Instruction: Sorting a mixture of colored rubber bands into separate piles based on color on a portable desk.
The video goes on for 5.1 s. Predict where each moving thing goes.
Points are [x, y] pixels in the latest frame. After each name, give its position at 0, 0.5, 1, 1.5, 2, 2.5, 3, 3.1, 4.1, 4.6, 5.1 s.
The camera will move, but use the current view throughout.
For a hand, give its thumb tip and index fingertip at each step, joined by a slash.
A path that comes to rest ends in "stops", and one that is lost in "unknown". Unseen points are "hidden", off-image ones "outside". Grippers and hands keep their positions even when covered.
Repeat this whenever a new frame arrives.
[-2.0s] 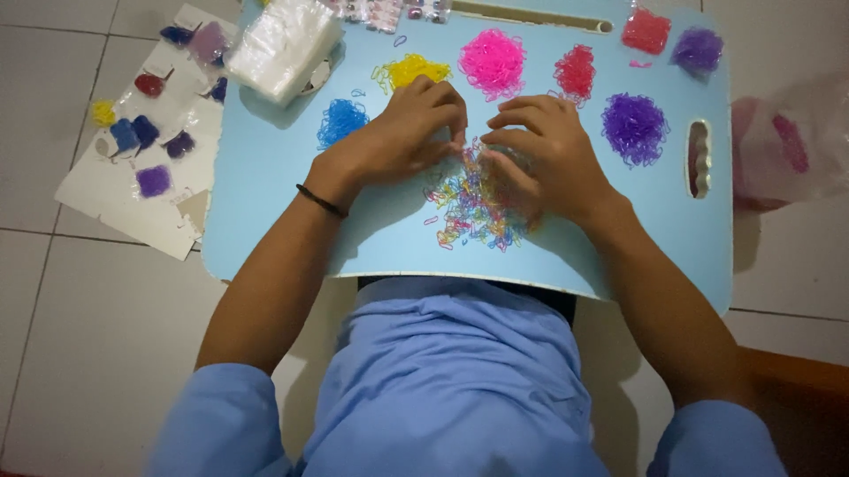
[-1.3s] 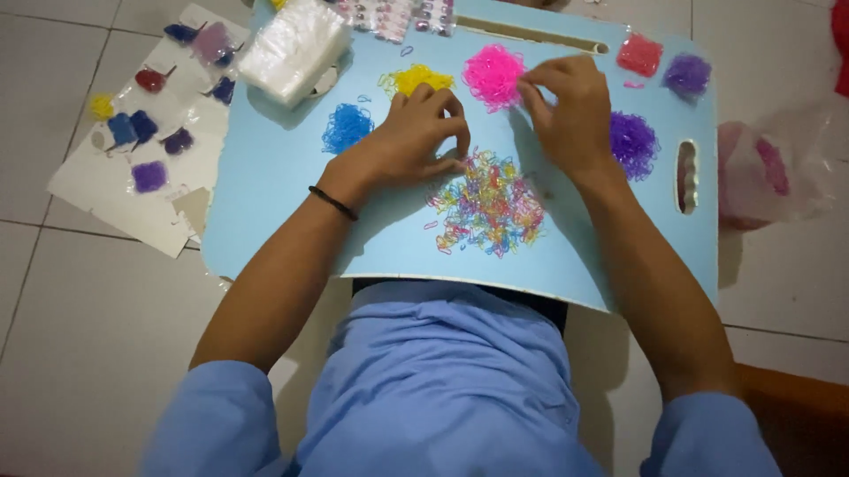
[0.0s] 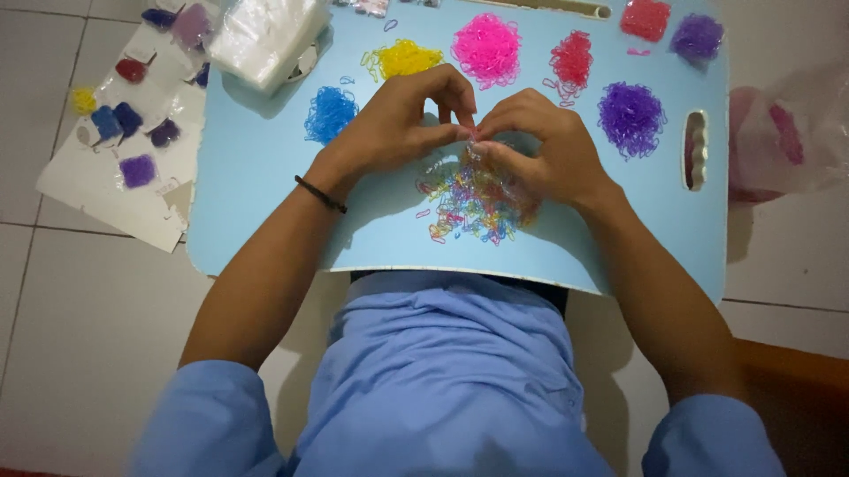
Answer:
pink rubber band: [475, 135] [515, 75] [506, 85] hidden hidden hidden hidden hidden hidden hidden hidden
pink rubber band: [471, 135] [466, 135] [462, 92] [478, 86] hidden hidden hidden hidden hidden hidden hidden
left hand: [467, 143]/[468, 114] [462, 149]/[460, 131] [437, 112]/[455, 94] [444, 118]/[472, 86] [427, 106]/[448, 100] [432, 95]/[448, 96] [433, 108]/[451, 105] [434, 119]/[456, 113] [489, 168]/[500, 145] [498, 184]/[507, 160] [500, 195]/[505, 186]
right hand: [481, 155]/[480, 138] [521, 82]/[520, 66] [532, 104]/[519, 88] [527, 112]/[512, 90] [538, 103]/[521, 74] [506, 204]/[488, 137] [510, 166]/[496, 152] [515, 152]/[506, 135] [552, 146]/[547, 128] [546, 164]/[541, 149] [557, 159]/[549, 146]

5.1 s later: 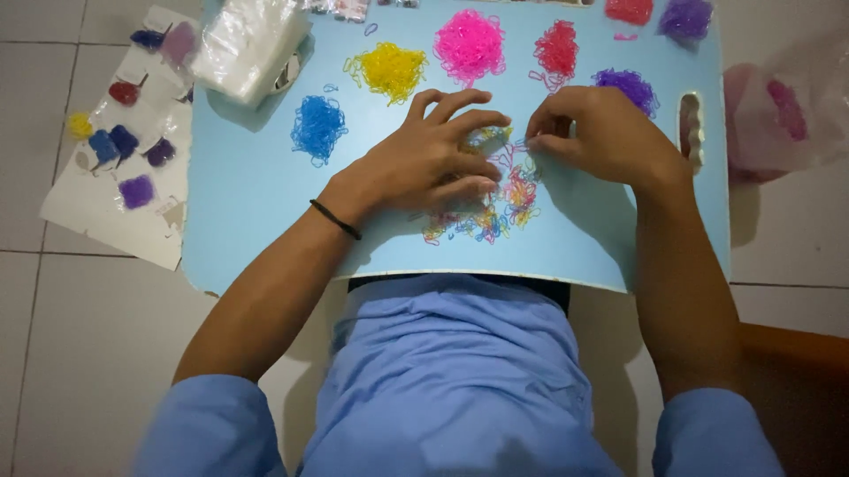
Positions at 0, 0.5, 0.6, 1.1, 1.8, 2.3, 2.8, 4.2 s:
red rubber band: hidden [507, 146] [507, 146] [504, 150] [528, 101] hidden hidden hidden
red rubber band: hidden hidden hidden hidden hidden [516, 158] [505, 159] [566, 42]
left hand: [487, 189]/[492, 180] [482, 145]/[466, 144] [479, 155]/[486, 141] [478, 147]/[476, 135] [463, 151]/[480, 128] [482, 166]/[494, 162] [476, 164]/[496, 154] [471, 157]/[476, 145]
right hand: [543, 148]/[535, 137] [552, 160]/[548, 149] [546, 153]/[541, 138] [511, 162]/[513, 143] [540, 100]/[541, 92] [535, 157]/[527, 148] [520, 159]/[517, 157] [571, 50]/[575, 44]

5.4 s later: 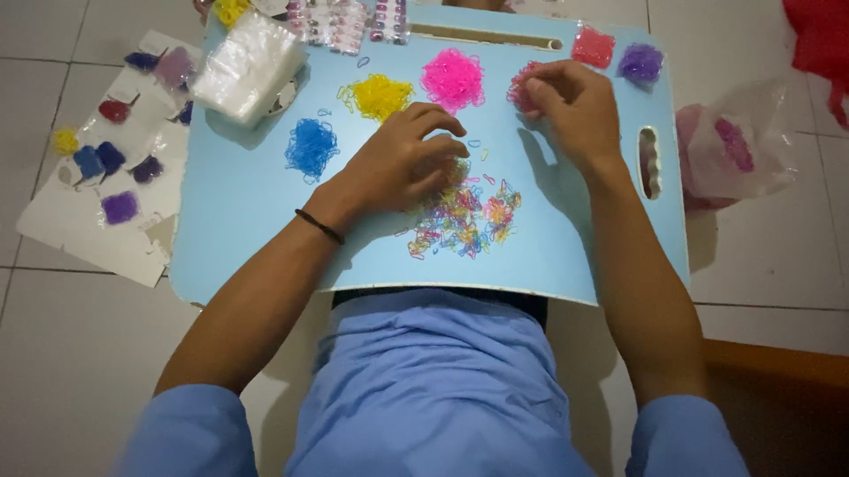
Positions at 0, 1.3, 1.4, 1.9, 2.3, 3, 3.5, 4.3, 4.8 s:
red rubber band: hidden hidden hidden [505, 185] [503, 184] [502, 186] [554, 69] hidden hidden
right hand: [532, 87]/[527, 74] [546, 92]/[551, 89] [556, 78]/[559, 78] [531, 179]/[525, 175] [515, 183]/[509, 180] [513, 182]/[511, 184] [562, 71]/[564, 58] [540, 195]/[519, 183] [530, 187]/[524, 185]

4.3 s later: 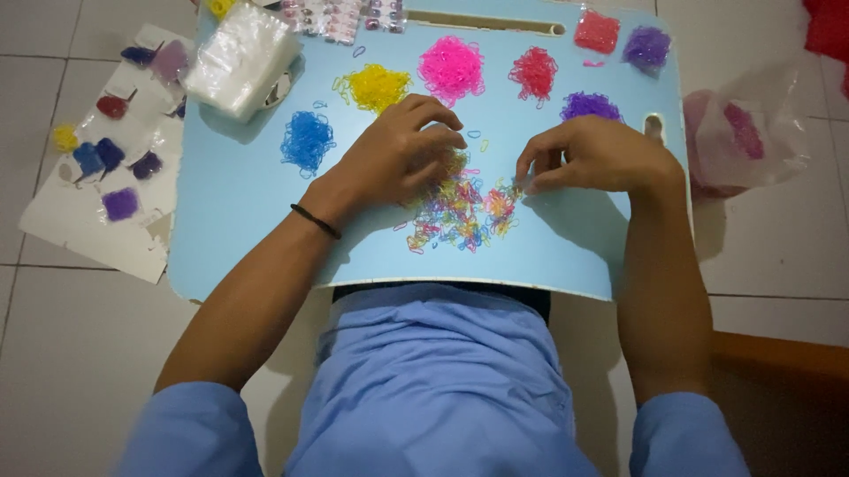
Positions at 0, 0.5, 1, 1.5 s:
pink rubber band: hidden [518, 184] [471, 167] [468, 161]
left hand: [445, 157]/[460, 146] [448, 162]/[463, 150] [461, 170]/[465, 161] [456, 164]/[462, 158]
right hand: [542, 188]/[520, 176] [531, 180]/[526, 179] [485, 167]/[485, 161] [481, 163]/[474, 151]

